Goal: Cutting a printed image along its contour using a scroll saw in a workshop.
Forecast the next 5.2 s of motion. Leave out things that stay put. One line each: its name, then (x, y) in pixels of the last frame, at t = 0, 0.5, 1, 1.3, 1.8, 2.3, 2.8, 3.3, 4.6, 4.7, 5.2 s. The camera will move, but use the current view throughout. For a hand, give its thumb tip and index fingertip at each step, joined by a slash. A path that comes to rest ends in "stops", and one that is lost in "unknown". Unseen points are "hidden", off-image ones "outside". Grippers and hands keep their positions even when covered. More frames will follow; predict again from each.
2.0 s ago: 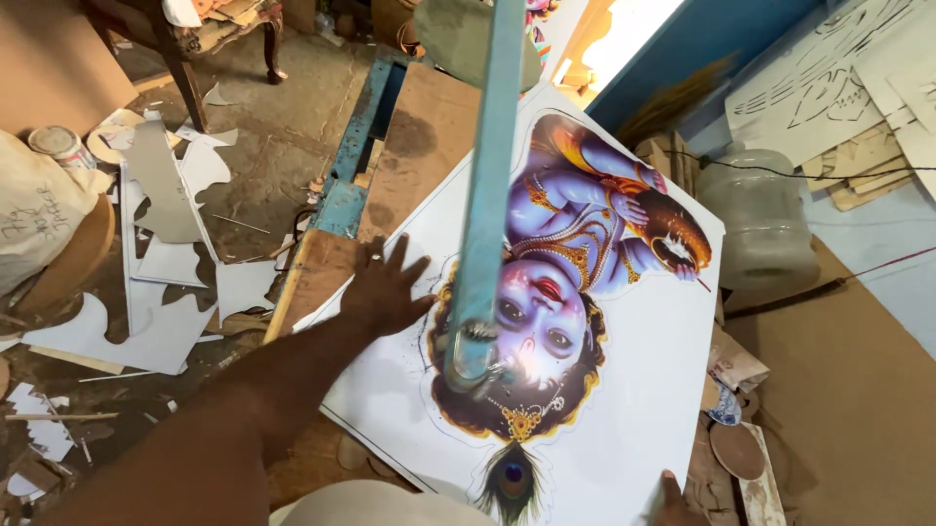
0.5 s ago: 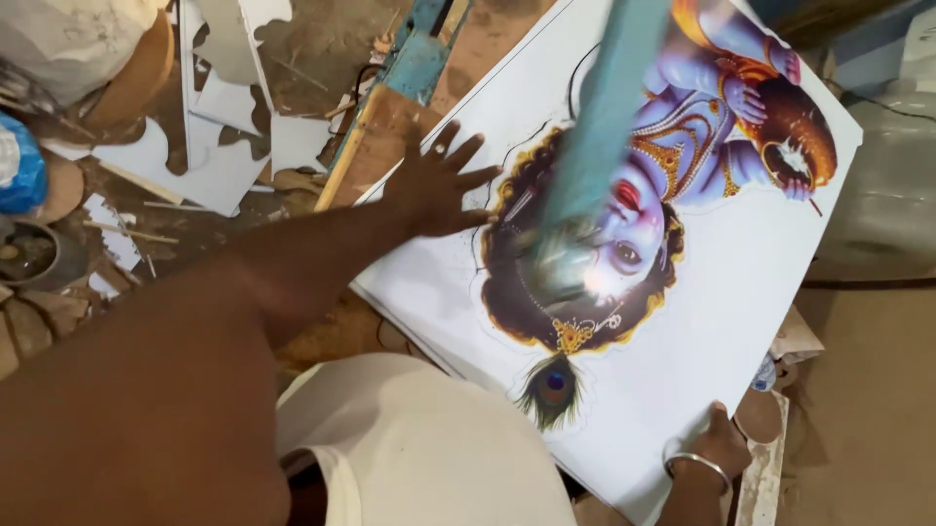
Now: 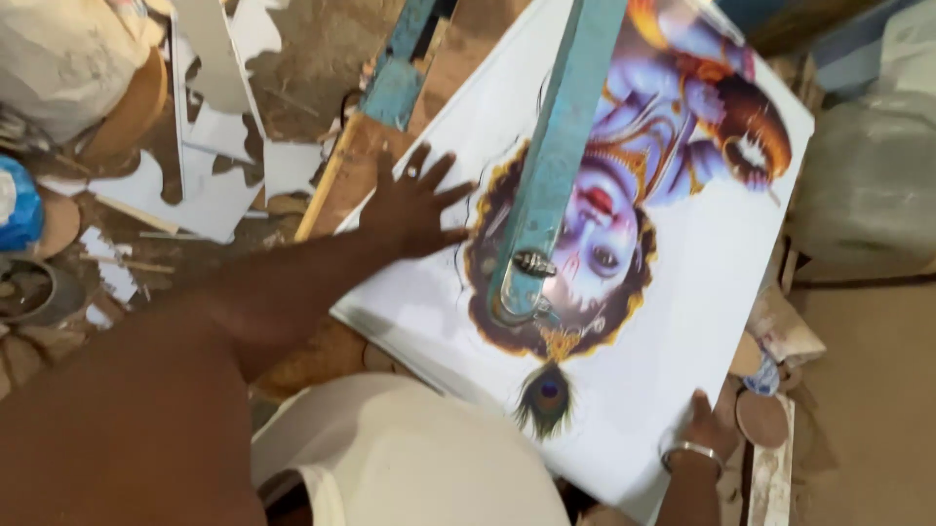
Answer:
white board printed with baby Krishna: (600, 240) (587, 237) (581, 224) (580, 217) (576, 219) (575, 222) (570, 225) (575, 242) (577, 282) (578, 283) (576, 304)
left hand: (469, 237)/(472, 185) (466, 228)/(467, 177) (465, 223)/(463, 172) (466, 221)/(462, 169) (463, 221)/(458, 170) (454, 218)/(449, 179) (426, 284)/(423, 243) (431, 285)/(429, 243) (436, 280)/(444, 237) stops
right hand: (700, 389)/(697, 399) (690, 373)/(681, 395) (679, 366)/(673, 391) (686, 357)/(678, 381) (681, 350)/(673, 379) (685, 349)/(676, 376) (687, 354)/(679, 374) (687, 376)/(675, 394) (664, 452)/(652, 467) (661, 457)/(651, 475) (645, 490)/(628, 514)

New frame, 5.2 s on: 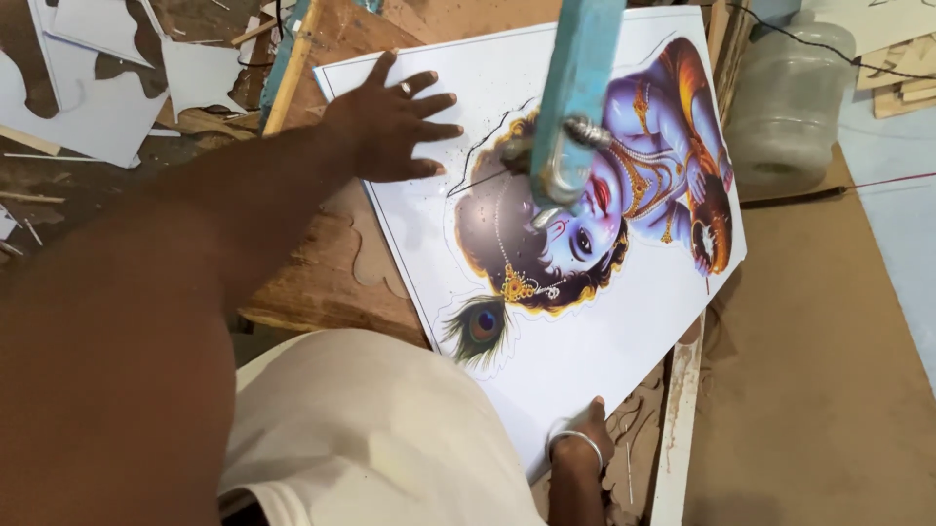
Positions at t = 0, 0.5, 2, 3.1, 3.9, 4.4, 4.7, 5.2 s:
white board printed with baby Krishna: (579, 224) (569, 246) (564, 273) (558, 301) (555, 306) (554, 308) (558, 305) (567, 303)
left hand: (440, 174)/(459, 130) (438, 166)/(460, 129) (460, 160)/(468, 115) (473, 168)/(485, 131) (479, 166)/(490, 133) (485, 161)/(498, 129) (487, 154)/(501, 123) (499, 139)/(511, 108)
right hand: (605, 400)/(584, 418) (578, 431)/(549, 447) (535, 463)/(510, 474) (497, 492)/(478, 501) (478, 497)/(461, 501) (472, 501)/(450, 513) (473, 495)/(439, 520) (459, 510)/(422, 515)

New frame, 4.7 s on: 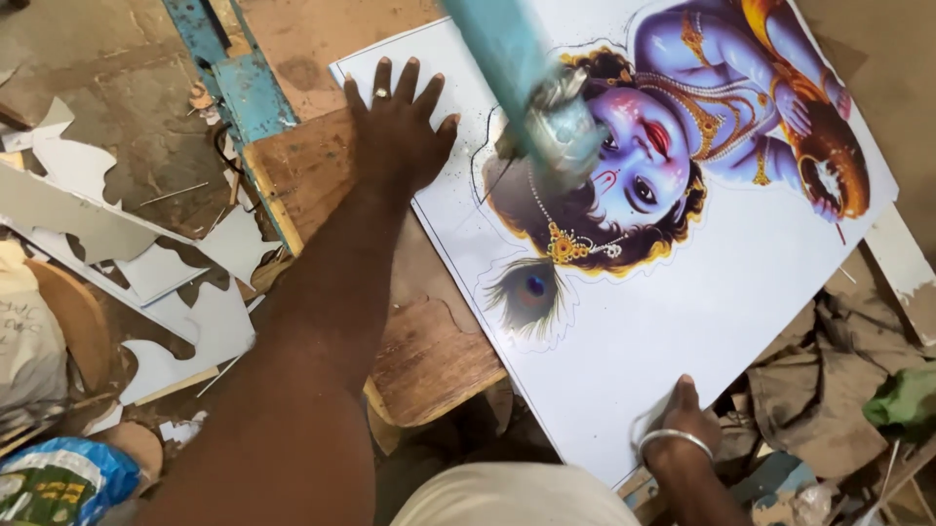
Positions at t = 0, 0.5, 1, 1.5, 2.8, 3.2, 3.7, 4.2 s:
white board printed with baby Krishna: (636, 175) (644, 163) (640, 141) (641, 138) (655, 129) (655, 128) (654, 141) (655, 150)
left hand: (451, 117)/(436, 73) (448, 91)/(430, 47) (440, 104)/(404, 60) (441, 88)/(408, 42) (435, 69)/(397, 23) (433, 65)/(398, 20) stops
right hand: (693, 375)/(679, 405) (690, 390)/(662, 410) (664, 369)/(653, 402) (708, 341)/(687, 344) (760, 326)/(746, 340) (756, 329)/(731, 341) (744, 345)/(718, 356) (736, 358)/(706, 361)

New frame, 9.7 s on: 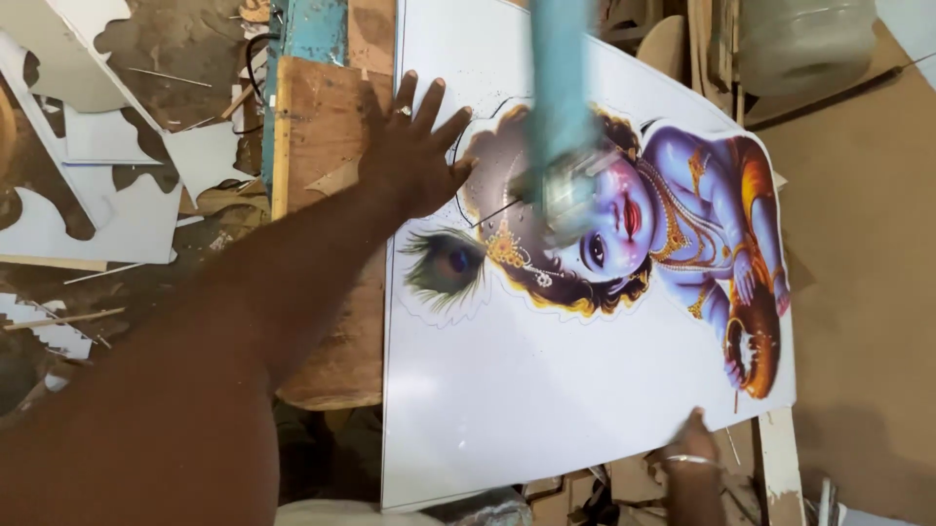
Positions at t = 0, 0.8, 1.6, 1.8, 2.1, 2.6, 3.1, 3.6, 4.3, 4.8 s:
white board printed with baby Krishna: (598, 237) (593, 182) (595, 143) (594, 145) (607, 190) (598, 185) (579, 103) (556, 83) (565, 100) (504, 87)
left hand: (474, 159)/(467, 109) (470, 166)/(465, 112) (464, 190)/(447, 127) (464, 199)/(452, 138) (449, 169)/(461, 132) (369, 81)/(294, 42) (278, 144)/(227, 146) (281, 216)/(225, 219) (330, 141)/(303, 124) (274, 195)/(239, 197)
right hand: (696, 424)/(672, 431) (670, 331)/(643, 351) (652, 281)/(664, 305) (634, 315)/(621, 335) (654, 359)/(636, 369) (652, 360)/(641, 363) (675, 265)/(672, 278) (650, 199)/(655, 204) (571, 278)/(587, 236) (550, 243)/(559, 208)

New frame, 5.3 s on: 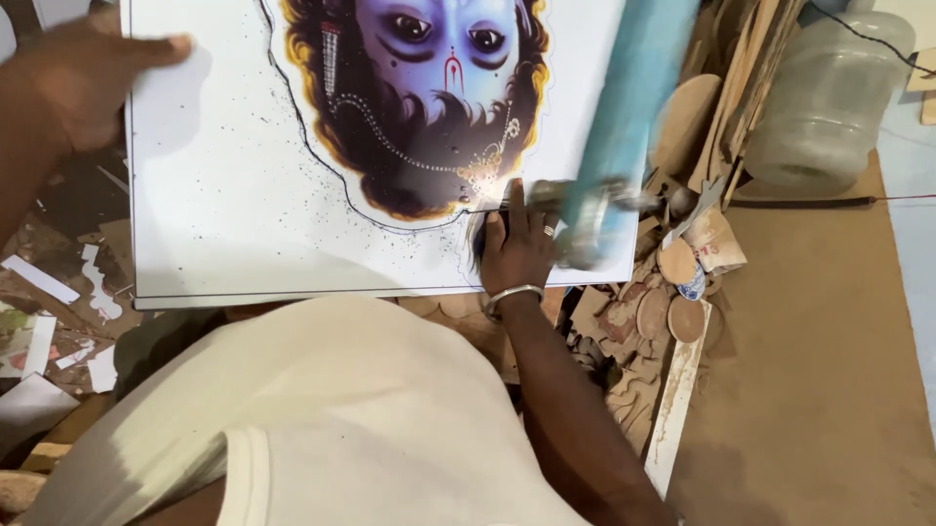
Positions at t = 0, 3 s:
white board printed with baby Krishna: (468, 38) outside
right hand: (493, 219)/(518, 179) (491, 200)/(513, 164)

